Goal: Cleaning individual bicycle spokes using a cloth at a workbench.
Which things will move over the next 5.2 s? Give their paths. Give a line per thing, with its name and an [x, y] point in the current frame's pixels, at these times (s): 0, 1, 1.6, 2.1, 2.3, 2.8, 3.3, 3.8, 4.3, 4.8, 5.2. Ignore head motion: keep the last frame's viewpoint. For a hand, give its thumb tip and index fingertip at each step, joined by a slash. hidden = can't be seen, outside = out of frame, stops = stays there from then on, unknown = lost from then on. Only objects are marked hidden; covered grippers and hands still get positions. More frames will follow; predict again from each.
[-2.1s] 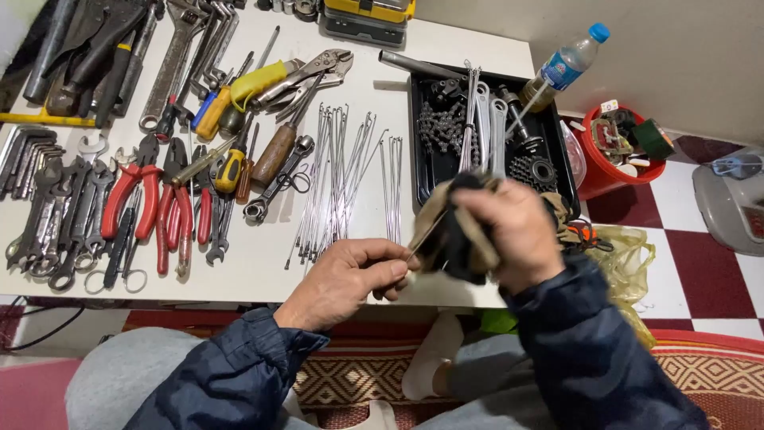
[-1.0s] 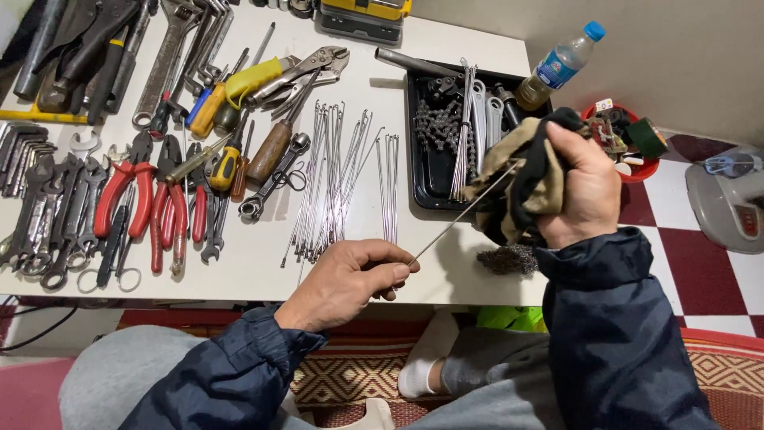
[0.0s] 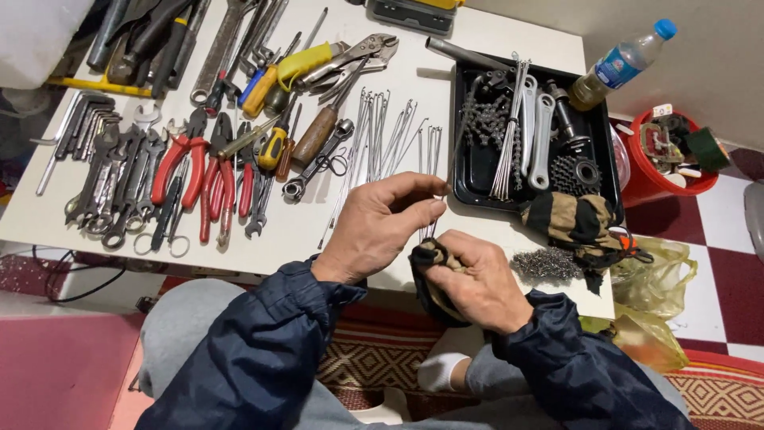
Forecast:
tan and black cloth: [434, 275] [435, 262] [436, 271] [519, 237] [532, 236] [540, 238] [538, 236] [533, 241] [525, 243] [512, 245] [503, 244]
silver bicycle spoke: [444, 179] [393, 161] [395, 140] [420, 217] [423, 215] [421, 204] [417, 205] [424, 207] hidden hidden hidden
silver bicycle spoke: hidden hidden hidden hidden hidden hidden hidden [343, 180] [340, 221] [334, 215] [337, 228]
left hand: [440, 206]/[444, 189] [398, 167]/[398, 152] [417, 182]/[417, 160] [423, 209]/[414, 191] [431, 213]/[419, 199] [429, 204]/[418, 189] [386, 199]/[369, 201] [422, 240]/[405, 245] [340, 241]/[305, 240] [311, 279]/[305, 276] [355, 276]/[346, 275]
right hand: [430, 273]/[433, 276] [437, 264]/[436, 261] [433, 267]/[437, 272] [526, 214]/[511, 205] [544, 208]/[533, 205] [547, 211]/[522, 212] [538, 211]/[517, 214] [536, 213]/[520, 209] [529, 215]/[507, 209] [518, 219]/[500, 212] [515, 213]/[503, 211]

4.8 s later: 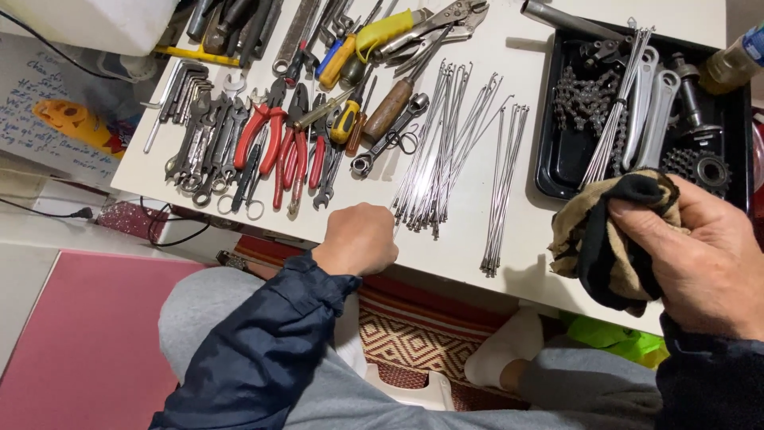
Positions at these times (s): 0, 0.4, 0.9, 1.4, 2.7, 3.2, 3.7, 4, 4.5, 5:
tan and black cloth: [609, 239] [597, 236] [524, 257] [637, 187] [541, 250] [677, 192] [556, 244] [688, 196] [558, 251] [527, 261]
silver bicycle spoke: [406, 185] [410, 199] [552, 172] [598, 195] [592, 173] [631, 194] [611, 161] [636, 202] [609, 166] [517, 186]
left hand: [377, 246]/[372, 243] [422, 250]/[413, 247] [484, 262]/[502, 247] [503, 270]/[513, 260] [510, 249]/[517, 237] [510, 262]/[524, 260] [519, 246]/[526, 235] [520, 272]/[538, 264] [519, 249]/[526, 243] [534, 210]/[532, 199]
right hand: [622, 209]/[599, 199] [619, 201]/[603, 198] [517, 232]/[503, 234] [681, 120]/[674, 136] [537, 220]/[541, 214] [759, 105]/[717, 137] [549, 213]/[553, 209] [761, 126]/[699, 134] [544, 219]/[552, 232] [525, 260]/[529, 265]

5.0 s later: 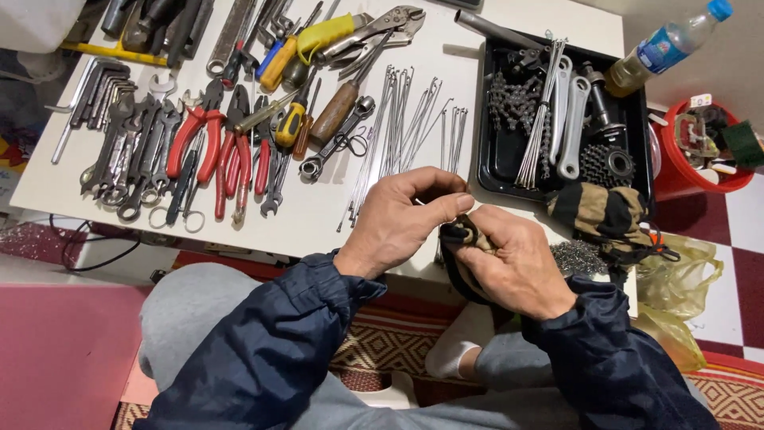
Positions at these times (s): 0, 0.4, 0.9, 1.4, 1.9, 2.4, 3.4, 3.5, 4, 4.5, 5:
tan and black cloth: [463, 251] [458, 258] [463, 246] [530, 229] [486, 244] [500, 221] [553, 195] [551, 197] [534, 207] [568, 190] [518, 216]
silver bicycle spoke: [448, 179] [415, 157] [411, 141] [404, 170] [432, 192] [441, 185] stops
silver bicycle spoke: hidden hidden hidden hidden hidden hidden [371, 158] [371, 156] [428, 159] [552, 178] [551, 155]
left hand: [465, 201]/[462, 191] [417, 151]/[416, 150] [421, 160]/[413, 155] [398, 132]/[396, 129] [439, 172]/[431, 166] [397, 181]/[375, 172] [358, 192]/[358, 192] [360, 189]/[359, 192] [433, 206]/[437, 206] [467, 241]/[473, 239] [460, 231]/[462, 230]
right hand: [461, 250]/[465, 255] [462, 261]/[462, 263] [462, 242]/[467, 241] [528, 212]/[529, 208] [487, 281]/[486, 226] [505, 252]/[505, 192] [555, 207]/[572, 152] [551, 207]/[565, 154] [563, 179]/[545, 156] [581, 133]/[579, 134] [533, 174]/[530, 179]

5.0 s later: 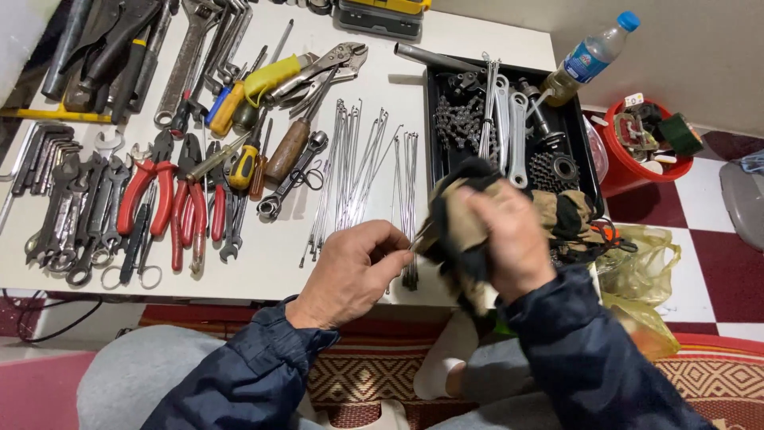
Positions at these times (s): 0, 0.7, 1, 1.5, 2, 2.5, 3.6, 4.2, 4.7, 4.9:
tan and black cloth: [458, 233] [510, 203] [440, 252] [526, 195] [486, 219] [465, 237] [451, 248] [425, 259] stops
silver bicycle spoke: [477, 173] [485, 192] [483, 163] [494, 192] [489, 178] [484, 183] [466, 161] [383, 147] [364, 140] [370, 141]
left hand: [405, 254]/[408, 253] [410, 262]/[414, 260] [412, 241]/[415, 240] [412, 264]/[422, 264] [413, 261]/[423, 260] [414, 257]/[420, 254] [408, 227]/[410, 216] [403, 187]/[401, 181] [388, 175]/[384, 171] [392, 176]/[385, 169]
right hand: [465, 192]/[464, 197] [529, 153]/[527, 150] [431, 228]/[434, 217] [546, 145]/[550, 144] [498, 172]/[496, 173] [466, 193]/[464, 190] [435, 238]/[444, 239] [429, 258]/[439, 264] [427, 250]/[431, 258] [426, 254]/[436, 261]

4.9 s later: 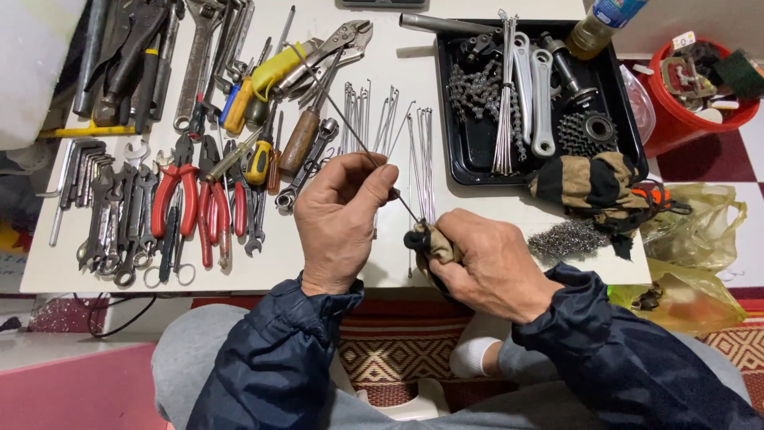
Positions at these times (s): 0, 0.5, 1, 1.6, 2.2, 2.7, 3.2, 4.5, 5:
tan and black cloth: [432, 251] [434, 247] [539, 205] [535, 216] [516, 223] [507, 224] [518, 210] [525, 199] [570, 174]
silver bicycle spoke: [357, 139] [350, 137] [410, 212] [414, 197] stops
silver bicycle spoke: hidden hidden hidden hidden hidden [336, 179] [338, 180] [528, 160] [527, 173]
left hand: [393, 170]/[385, 163] [369, 158]/[368, 135] [407, 191]/[399, 175] [402, 183]/[396, 169] [354, 209]/[337, 211] [334, 214]/[331, 220] [338, 212]/[338, 215] [435, 237]/[441, 237] [432, 252]/[437, 247]
right hand: [439, 248]/[450, 255] [441, 246]/[443, 248] [544, 174]/[536, 157] [536, 194]/[529, 182] [511, 207]/[509, 187] [504, 208]/[500, 196] [539, 164]/[525, 167] [525, 145]/[532, 159] [600, 103]/[602, 116]

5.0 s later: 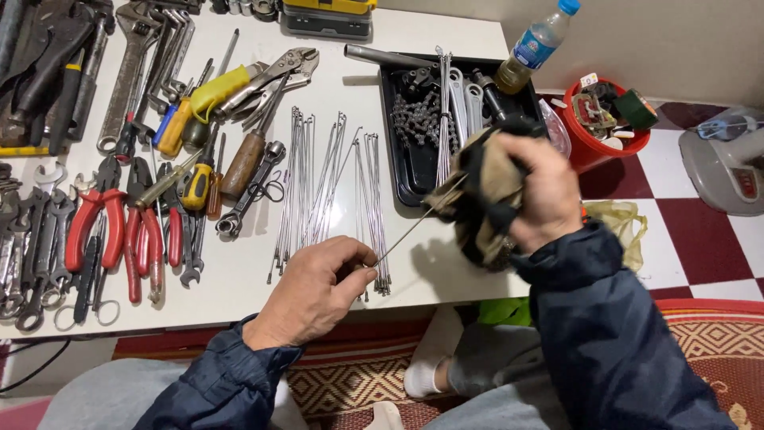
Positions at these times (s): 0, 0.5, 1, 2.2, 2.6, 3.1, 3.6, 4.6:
tan and black cloth: [483, 193] [408, 260] [489, 196] [402, 259] [379, 268] [372, 264] [401, 261] [456, 237]
silver bicycle spoke: [448, 193] [446, 167] [451, 197] [422, 148] [331, 181] [316, 183] [303, 210] [354, 223]
left hand: [368, 270]/[373, 266] [374, 252]/[384, 249] [370, 266]/[379, 265] [366, 271]/[366, 251] [358, 224]/[360, 214] [353, 222]/[348, 218] [284, 182]/[284, 163] [339, 216]/[334, 218]
right hand: [500, 134]/[503, 145] [397, 231]/[401, 228] [510, 142]/[504, 142] [386, 243]/[394, 248] [372, 272]/[398, 279] [369, 260]/[384, 266] [397, 258]/[387, 247] [451, 218]/[445, 205]

